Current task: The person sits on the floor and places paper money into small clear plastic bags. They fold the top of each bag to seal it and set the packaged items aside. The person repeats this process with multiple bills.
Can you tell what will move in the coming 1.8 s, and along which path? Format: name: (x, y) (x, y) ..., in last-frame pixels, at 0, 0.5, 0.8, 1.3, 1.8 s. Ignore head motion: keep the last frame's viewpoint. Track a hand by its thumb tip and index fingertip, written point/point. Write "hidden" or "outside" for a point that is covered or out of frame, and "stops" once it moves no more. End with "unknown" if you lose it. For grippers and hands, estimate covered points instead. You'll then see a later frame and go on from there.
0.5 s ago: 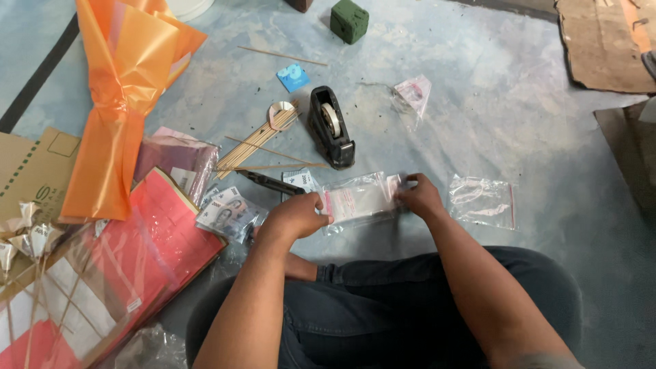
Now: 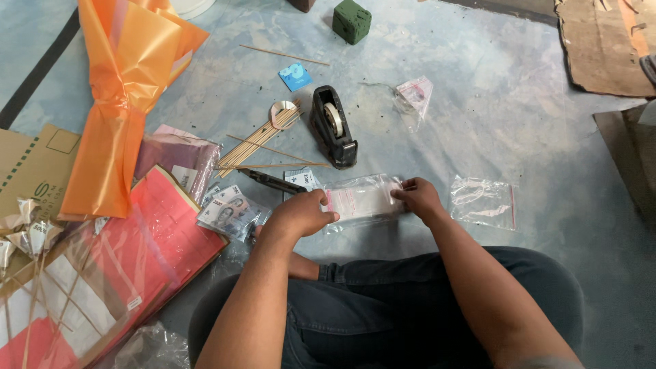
single small clear plastic bag: hidden (413, 173) (363, 170) (345, 163) (330, 164)
left hand: (334, 216)/(324, 205) (338, 214)/(326, 204) (351, 154)/(351, 167) (339, 175)/(344, 163) (332, 175)/(330, 165)
right hand: (394, 194)/(404, 187) (426, 175)/(427, 171) (388, 191)/(377, 182) (357, 199)/(384, 157) (388, 173)/(386, 168)

